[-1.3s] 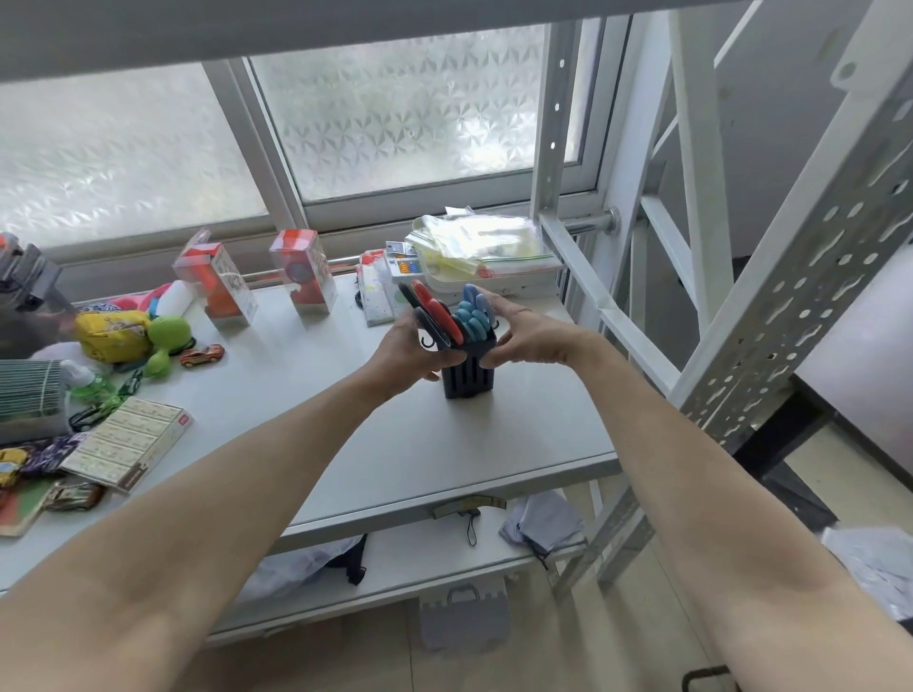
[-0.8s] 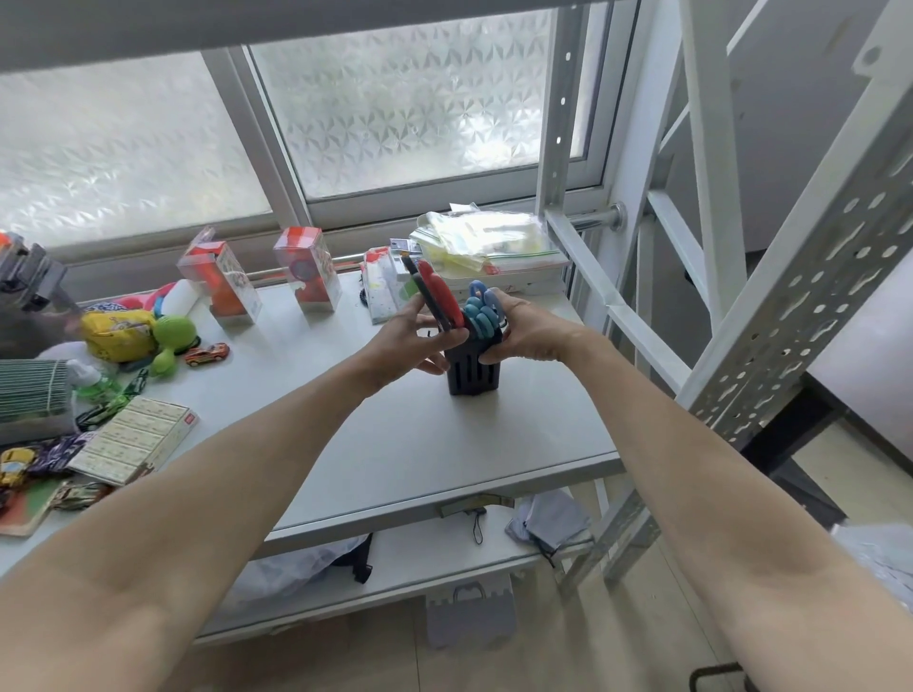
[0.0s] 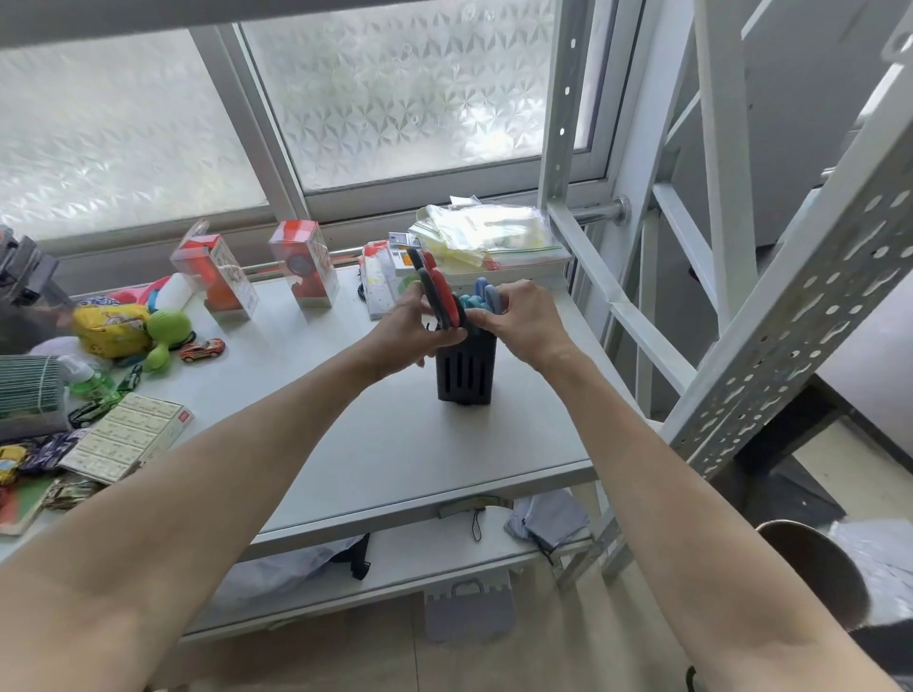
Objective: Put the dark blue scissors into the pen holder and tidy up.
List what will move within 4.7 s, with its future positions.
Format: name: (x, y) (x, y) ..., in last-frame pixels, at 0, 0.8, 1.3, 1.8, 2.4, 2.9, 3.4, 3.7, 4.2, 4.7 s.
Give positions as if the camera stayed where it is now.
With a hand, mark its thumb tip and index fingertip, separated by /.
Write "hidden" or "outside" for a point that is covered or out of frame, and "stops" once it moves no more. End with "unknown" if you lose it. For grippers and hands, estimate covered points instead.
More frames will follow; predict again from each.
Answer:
bunch of red and dark blue scissors: (435, 293) (420, 310) (423, 309) (421, 311) (420, 313) (418, 311) (426, 310) stops
blue pen: (488, 295) (479, 305) (479, 299) (484, 305) (485, 312) (483, 309) (511, 252) (475, 274) hidden hidden
left hand: (465, 333)/(450, 302) (460, 359)/(455, 324) (459, 355)/(454, 322) (459, 358)/(454, 325) (464, 357)/(469, 323) stops
right hand: (460, 311)/(483, 323) (468, 347)/(469, 291) (471, 309)/(465, 286) (467, 327)/(472, 300) (475, 350)/(474, 305) (473, 347)/(471, 308) (490, 249)/(511, 211) (458, 272)/(469, 226) (454, 342)/(450, 292) (457, 330)/(454, 297)

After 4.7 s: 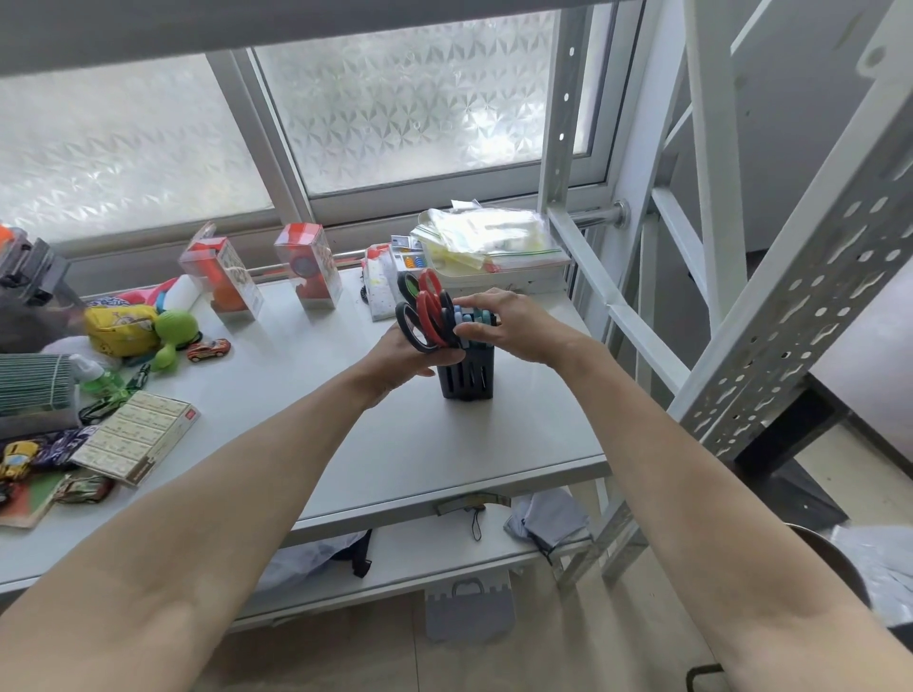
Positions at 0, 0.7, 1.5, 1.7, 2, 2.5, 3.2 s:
left hand: (465, 353)/(466, 320) (465, 365)/(469, 324) (458, 366)/(460, 326) (455, 381)/(453, 353) (461, 379)/(446, 343) (457, 360)/(413, 307) (445, 331)/(402, 253)
right hand: (456, 331)/(453, 298) (474, 335)/(468, 293) (478, 369)/(496, 293) (480, 382)/(486, 324) (475, 383)/(479, 338) (470, 355)/(503, 300) (484, 332)/(475, 294)

